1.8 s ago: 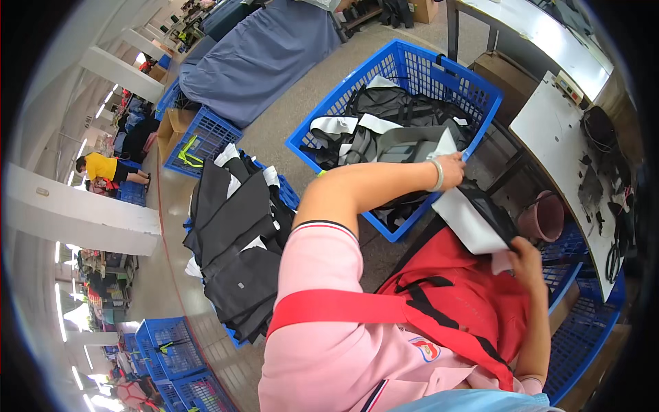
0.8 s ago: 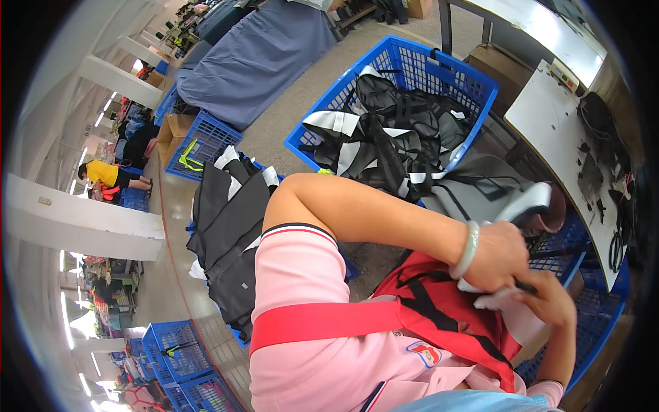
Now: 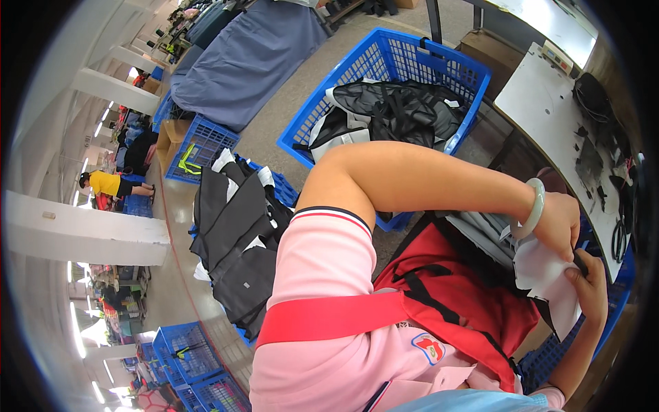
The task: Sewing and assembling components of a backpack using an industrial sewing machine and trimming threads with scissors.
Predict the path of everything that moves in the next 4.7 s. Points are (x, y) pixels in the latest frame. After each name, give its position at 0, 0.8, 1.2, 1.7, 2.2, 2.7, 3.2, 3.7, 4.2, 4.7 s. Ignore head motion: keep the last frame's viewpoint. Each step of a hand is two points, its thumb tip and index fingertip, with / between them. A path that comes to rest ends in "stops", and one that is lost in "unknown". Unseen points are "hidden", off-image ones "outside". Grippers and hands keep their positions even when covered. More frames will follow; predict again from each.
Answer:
gray and white backpack panel: (559, 302) (554, 295) (560, 290) (578, 257) (581, 245) (586, 237) (582, 231) (575, 261) (555, 322) hidden
gray and white backpack panel: (496, 237) (488, 238) (501, 233) (546, 201) (553, 190) (554, 178) (551, 172) (519, 226) (527, 242) hidden
gray and white backpack panel: hidden hidden hidden hidden hidden hidden hidden (466, 159) (418, 149) (482, 205)
left hand: (562, 261)/(561, 254) (552, 255)/(548, 250) (563, 237)/(561, 231) (582, 193)/(580, 196) (595, 175)/(592, 175) (599, 160)/(597, 161) (601, 153)/(599, 154) (555, 310)/(557, 310) (443, 179)/(452, 162) (463, 302)/(477, 302)
right hand: (566, 271)/(573, 268) (555, 268)/(562, 263) (568, 256)/(574, 250) (598, 215)/(594, 213) (607, 200)/(605, 198) (611, 185)/(609, 184) (615, 176)/(612, 175) (548, 273)/(547, 255) (567, 289)/(566, 275) unknown

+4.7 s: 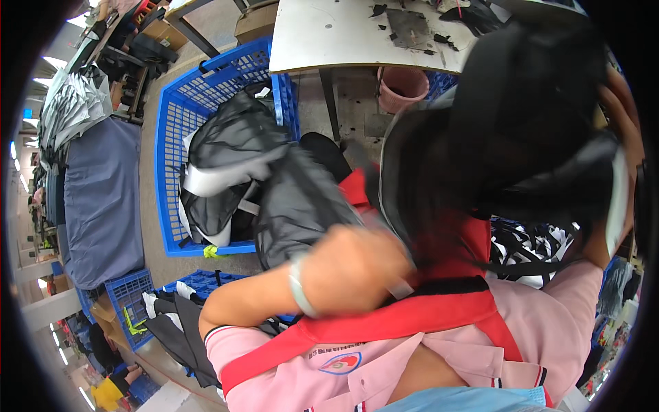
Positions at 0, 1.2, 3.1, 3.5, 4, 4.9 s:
gray and white backpack panel: hidden (597, 193) (560, 70) (624, 223) (543, 290) (492, 315)
gray and white backpack panel: hidden (440, 150) (449, 52) (564, 103) (554, 228) (526, 298)
gray and white backpack panel: (293, 201) (405, 199) (369, 75) (364, 170) (359, 157) (370, 165)
left hand: (381, 272)/(393, 260) (412, 131)/(401, 142) (355, 5)/(354, 6) (368, 115)/(370, 113) (391, 100)/(391, 101) (381, 105)/(381, 98)

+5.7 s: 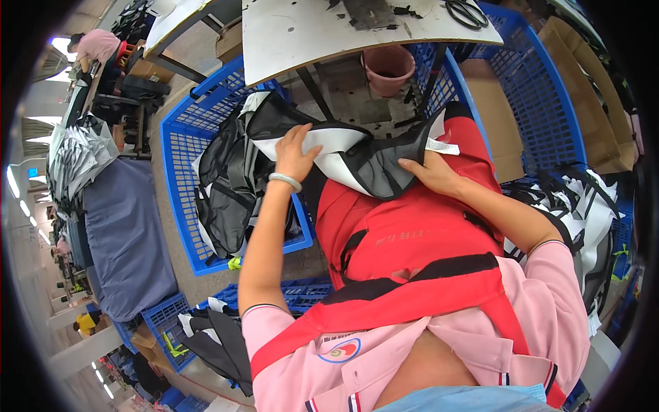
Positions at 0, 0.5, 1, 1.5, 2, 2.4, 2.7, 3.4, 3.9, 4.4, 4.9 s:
gray and white backpack panel: (366, 163) (439, 150) (496, 129) (476, 102) (512, 156) (506, 143) (486, 115) (452, 92) (443, 71) (454, 105) (404, 131)
gray and white backpack panel: (263, 129) (287, 130) (303, 133) (321, 130) (478, 202) (446, 154) (370, 103) (340, 86) (333, 78) (329, 89) (263, 140)
left hand: (323, 144)/(316, 126) (349, 116)/(351, 100) (369, 119)/(370, 106) (338, 83)/(342, 85) (486, 171)/(488, 163) (457, 116)/(456, 109) (405, 51)/(401, 51) outside/(364, 2) outside (349, 33)/(342, 40) (309, 116)/(321, 108)
right hand: (402, 160)/(399, 155) (476, 154)/(467, 131) (565, 107)/(555, 91) (563, 114)/(555, 101) (461, 123)/(431, 130) (470, 144)/(424, 95) (437, 64)/(429, 53) (396, 5)/outside outside (421, 68)/(399, 45) (426, 149)/(421, 120)

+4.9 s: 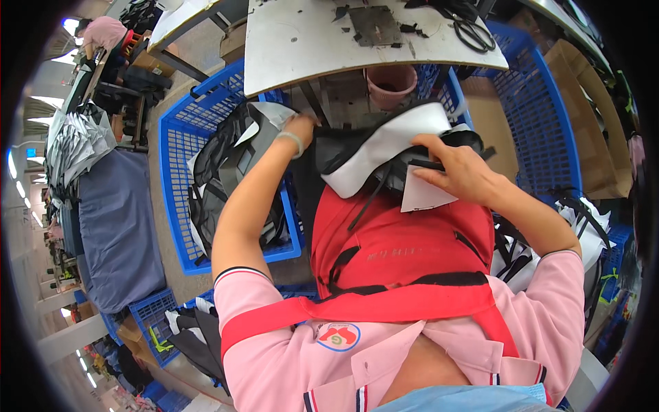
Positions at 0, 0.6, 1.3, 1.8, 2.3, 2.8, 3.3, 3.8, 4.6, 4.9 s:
gray and white backpack panel: (396, 154) (424, 164) (390, 191) (407, 187) (418, 145) (423, 116) (421, 110) (425, 121) (590, 369) (523, 398)
gray and white backpack panel: (257, 149) (347, 155) (346, 151) (369, 150) (367, 112) (361, 89) (359, 86) (376, 83) (604, 294) (541, 344)
gray and white backpack panel: hidden (252, 150) (256, 137) (300, 140) (341, 82) (334, 75) (335, 62) (327, 73) (352, 135) (351, 130)
left hand: (305, 128)/(317, 120) (321, 128)/(323, 126) (306, 132)/(301, 131) (376, 111)/(363, 106) (394, 42)/(384, 48) (357, 14)/(358, 19) (355, 6)/(360, 9) (336, 25)/(339, 31) (372, 111)/(371, 109) (373, 103)/(374, 101)
right hand: (417, 174)/(415, 144) (446, 152)/(449, 148) (387, 170)/(392, 160) (415, 140)/(416, 127) (434, 82)/(431, 71) (417, 45)/(418, 46) (411, 28)/(409, 35) (447, 63)/(446, 60) unknown

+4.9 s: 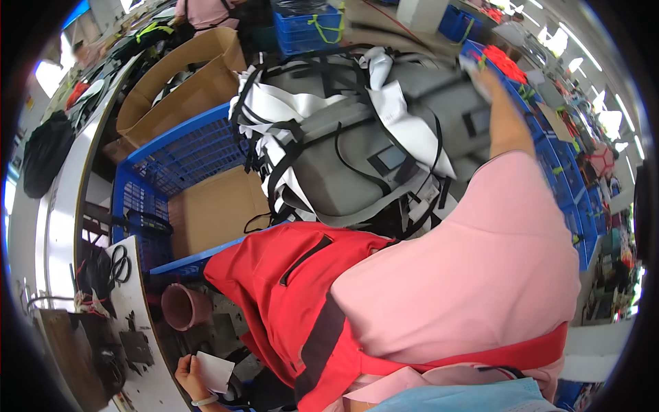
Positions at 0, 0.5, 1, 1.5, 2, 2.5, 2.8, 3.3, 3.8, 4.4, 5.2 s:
gray and white backpack panel: (432, 108) (237, 134) stops
gray and white backpack panel: (381, 98) (332, 115) hidden hidden hidden hidden hidden hidden hidden hidden hidden
gray and white backpack panel: (218, 376) (231, 378) (209, 408) (202, 393) (207, 386) (177, 393) (169, 387) (221, 385) (223, 379) (192, 354) (170, 319)
black scissors: (119, 268) (119, 268) (117, 272) (195, 344) (195, 355) (110, 280) (109, 281) (108, 276) stops
left hand: (194, 357)/(193, 356) (205, 366)/(204, 363) (169, 402)/(165, 394) (171, 392)/(170, 386) (174, 384)/(173, 379) (128, 379)/(129, 374) (117, 371)/(117, 365) (245, 319)/(245, 318) (261, 409)/outside (212, 401)/(209, 399) (246, 370)/(230, 360)
right hand: (467, 72)/(477, 69) (379, 13)/(377, 5) (121, 267)/(114, 265) (203, 358)/(200, 352) (206, 356)/(206, 355) (120, 282)/(111, 280) (117, 279)/(111, 280) (222, 351)/(206, 358) (214, 342)/(213, 346) (146, 274)/(130, 280) (134, 337)/(133, 334)

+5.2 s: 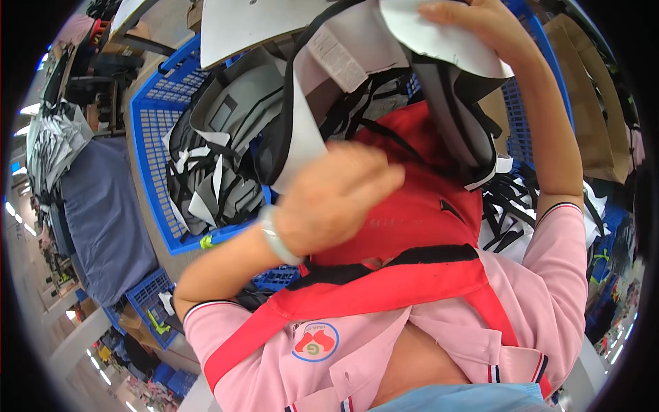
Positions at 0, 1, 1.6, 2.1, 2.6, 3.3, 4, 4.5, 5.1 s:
gray and white backpack panel: (453, 88) (426, 115) (444, 75) (418, 50) (397, 49) (386, 47) (386, 41) (405, 41) (403, 45)
gray and white backpack panel: (309, 103) (271, 190) (305, 78) (306, 29) (304, 23) (300, 24) (305, 26) (302, 39) (309, 74)
left hand: (372, 190)/(395, 176) (182, 175)/(184, 169) (325, 11)/(336, 10) outside outside outside outside outside (306, 11)/(315, 8)
right hand: (427, 14)/(420, 8) (377, 63)/(372, 45) (395, 11)/(391, 7) outside outside outside outside outside outside

